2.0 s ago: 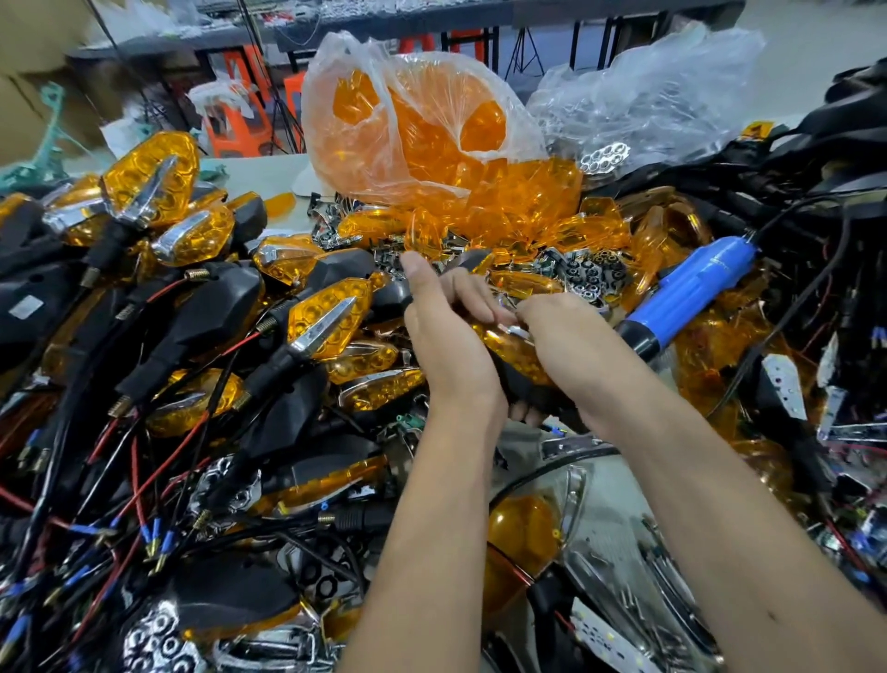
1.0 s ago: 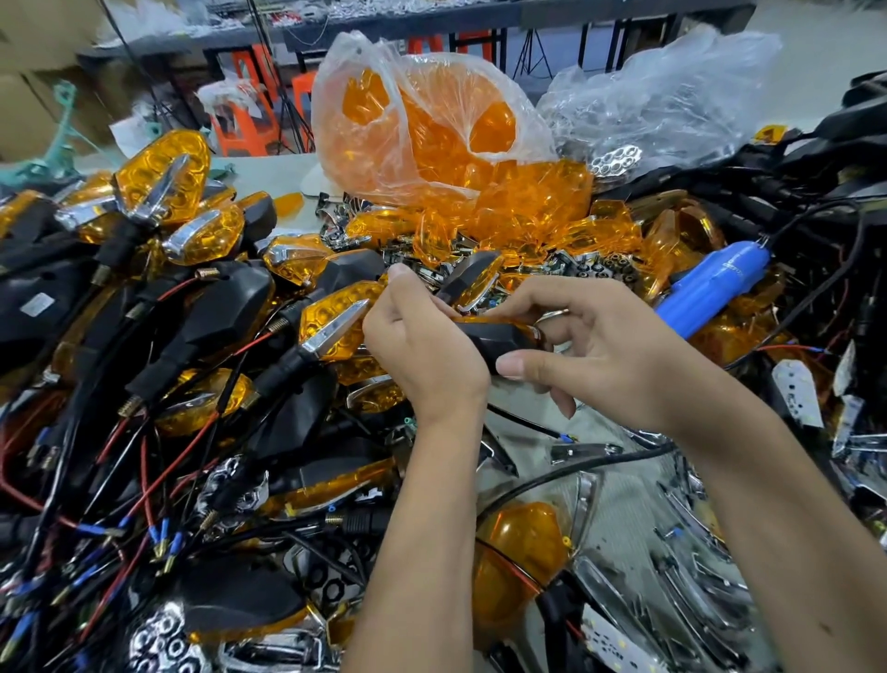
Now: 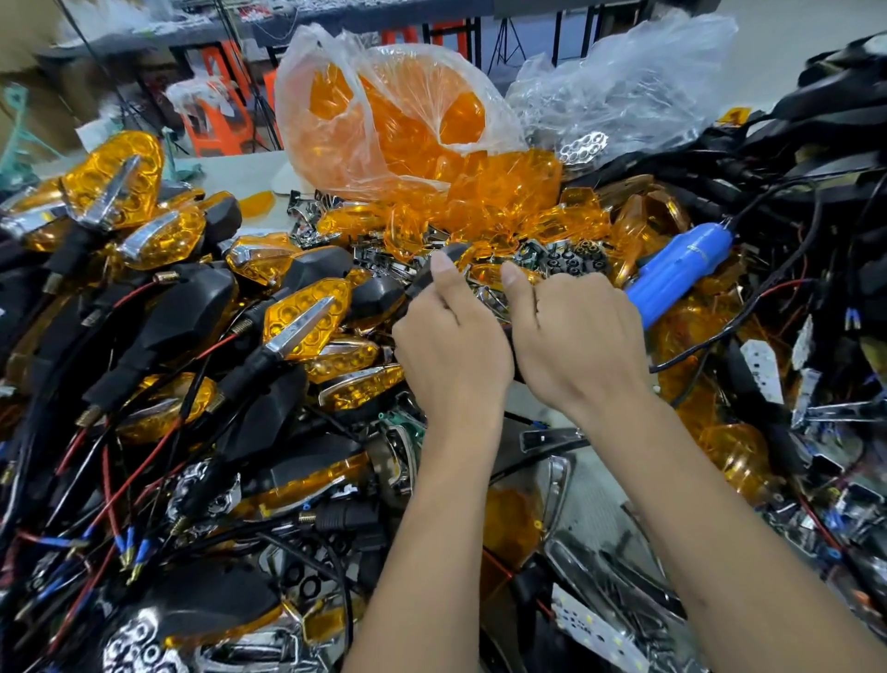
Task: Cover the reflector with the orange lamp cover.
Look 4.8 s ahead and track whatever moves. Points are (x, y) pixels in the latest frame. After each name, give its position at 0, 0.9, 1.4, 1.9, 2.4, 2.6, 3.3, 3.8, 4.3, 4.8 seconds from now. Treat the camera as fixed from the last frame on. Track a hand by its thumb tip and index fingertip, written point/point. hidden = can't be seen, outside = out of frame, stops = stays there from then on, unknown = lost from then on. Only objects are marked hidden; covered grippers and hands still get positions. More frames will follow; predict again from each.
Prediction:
black turn signal with amber lens: hidden (501, 308) (459, 292) (529, 278) (526, 270) (524, 283) (532, 278) (541, 285) (546, 305) (521, 304)
left hand: (430, 251)/(488, 327) (429, 236)/(537, 287) (385, 247)/(460, 258) (488, 286)/(489, 255) (484, 274)/(491, 264) (496, 279)/(496, 248) (499, 293)/(497, 254) (505, 296)/(498, 262) (517, 287)/(521, 241) (492, 274)/(496, 276)
right hand: (510, 259)/(540, 343) (531, 290)/(524, 285) (452, 336)/(479, 293) (516, 310)/(503, 265) (510, 278)/(505, 259) (514, 284)/(499, 271) (511, 302)/(505, 262) (507, 300)/(518, 267) (558, 249)/(546, 303) (491, 338)/(504, 291)

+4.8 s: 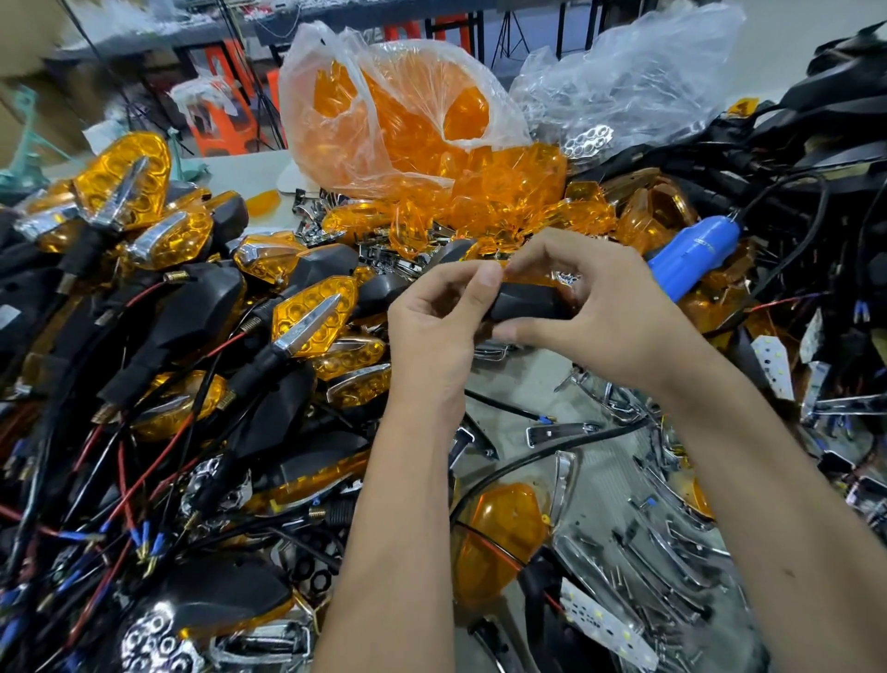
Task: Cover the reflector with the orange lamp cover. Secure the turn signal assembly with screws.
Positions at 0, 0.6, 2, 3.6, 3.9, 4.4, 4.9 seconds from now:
black turn signal with amber lens: (527, 298) (533, 291) (533, 305) (453, 333) (451, 329) (459, 292) (462, 328)
left hand: (498, 269)/(502, 271) (496, 287)/(499, 264) (494, 298)/(497, 287) (414, 272)/(443, 308) (413, 280)/(446, 298) (443, 251)/(456, 266) (457, 265)/(467, 284)
right hand: (497, 333)/(510, 286) (507, 320)/(502, 267) (505, 325)/(519, 298) (620, 577)/(617, 560) (584, 520)/(608, 521) (573, 411)/(571, 423) (490, 301)/(495, 302)

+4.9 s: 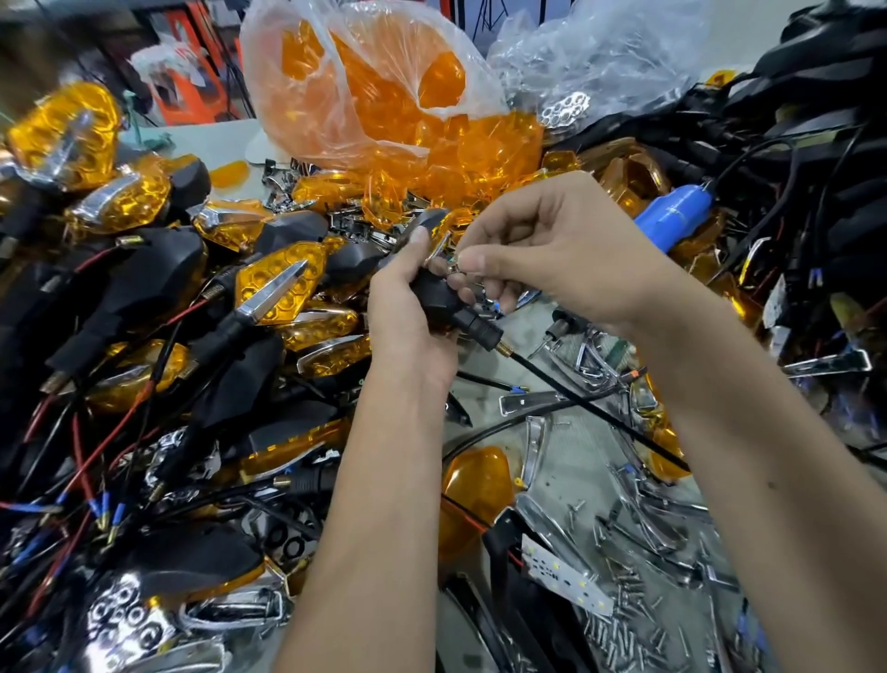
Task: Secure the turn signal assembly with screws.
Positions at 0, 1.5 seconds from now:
black turn signal with amber lens: (435, 297) (468, 296)
left hand: (430, 232)/(441, 251) (422, 208)/(484, 271)
right hand: (461, 265)/(466, 266) (471, 267)/(488, 278)

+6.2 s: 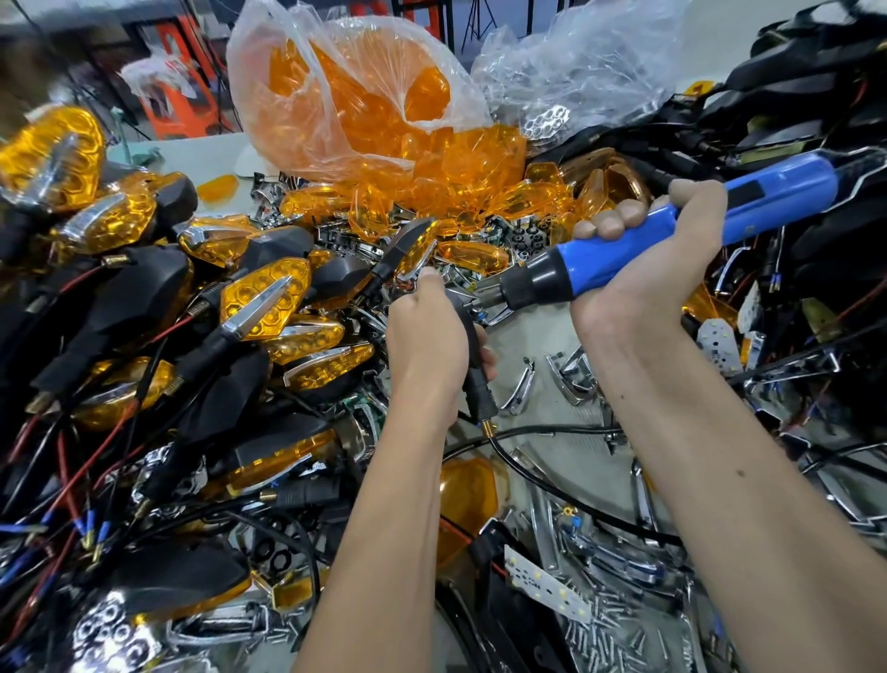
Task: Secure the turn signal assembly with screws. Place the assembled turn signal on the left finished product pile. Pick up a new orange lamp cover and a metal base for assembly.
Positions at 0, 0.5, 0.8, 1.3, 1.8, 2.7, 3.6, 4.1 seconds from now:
black turn signal with amber lens: (466, 340) (465, 338) (424, 314) (437, 266) (412, 228) (164, 203) (169, 212) (169, 212)
blue electric screwdriver: hidden hidden hidden (594, 252) (633, 238) stops
orange lamp cover: hidden hidden hidden hidden hidden hidden (540, 198) (540, 267)
left hand: (424, 273)/(457, 307) (430, 270)/(468, 309) (388, 254)/(428, 293) (440, 250)/(433, 251) (372, 214)/(430, 246) outside (446, 248)/(448, 257) (535, 239)/(536, 271)

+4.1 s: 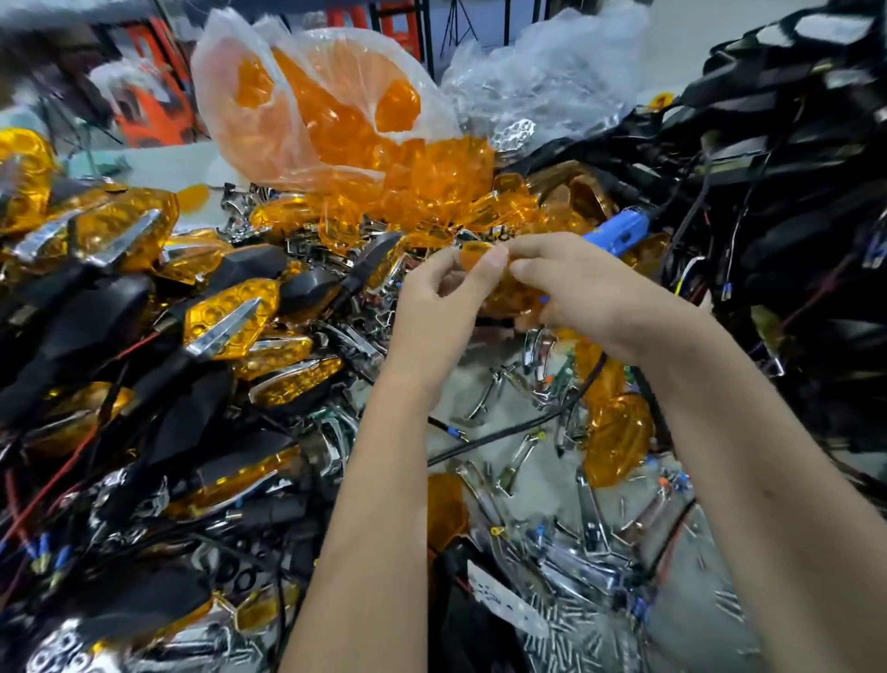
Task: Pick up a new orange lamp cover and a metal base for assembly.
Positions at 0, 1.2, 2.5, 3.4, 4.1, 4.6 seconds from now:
orange lamp cover: (502, 280) (439, 303) (459, 309) (440, 295) (445, 274) (489, 337)
chrome trim piece: hidden (439, 282) (489, 308) (448, 294) (453, 284) (473, 358)
left hand: (495, 254)/(497, 285) (430, 283)/(449, 286) (443, 265)/(464, 282) (425, 265)/(438, 279) (448, 273)/(440, 270) (501, 308)/(503, 326)
right hand: (509, 261)/(480, 274) (443, 291)/(437, 281) (459, 273)/(467, 283) (448, 307)/(449, 288) (439, 318)/(438, 293) (483, 355)/(508, 351)

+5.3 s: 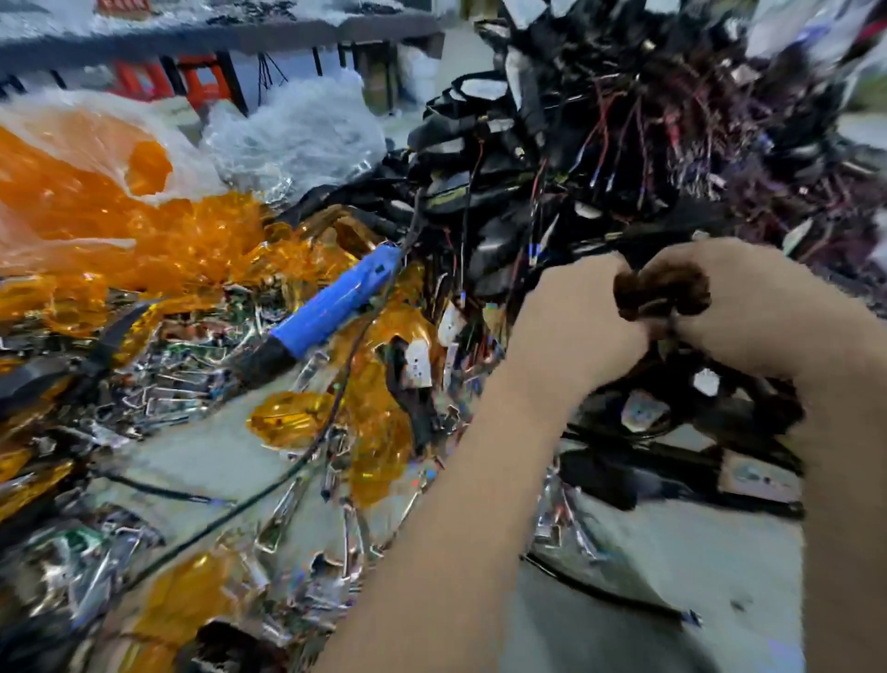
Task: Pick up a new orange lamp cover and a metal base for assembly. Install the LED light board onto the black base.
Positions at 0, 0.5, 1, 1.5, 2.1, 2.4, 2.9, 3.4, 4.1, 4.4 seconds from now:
black lamp base with cable: hidden (694, 318) (617, 274) (292, 298) (147, 372) (181, 363) (190, 369) (195, 387) (189, 381) (200, 384)
LED light board: hidden hidden hidden hidden (174, 396) (200, 386) (212, 359) (189, 363) (187, 372) (177, 376)
left hand: (654, 320)/(627, 306) (698, 372)/(649, 291) (611, 302)/(588, 312) (252, 281)/(262, 271) (159, 372)/(159, 345) (152, 354)/(192, 343) (154, 357)/(196, 335) (142, 365)/(194, 352) (145, 351)/(174, 334) (157, 370)/(191, 344)
right hand: (660, 323)/(637, 302) (676, 292)/(661, 275) (645, 256)/(631, 243) (306, 322)/(307, 281) (144, 365)/(178, 366) (200, 361)/(216, 335) (197, 355)/(217, 335) (192, 352)/(198, 335) (156, 342)/(186, 341) (146, 353)/(201, 351)

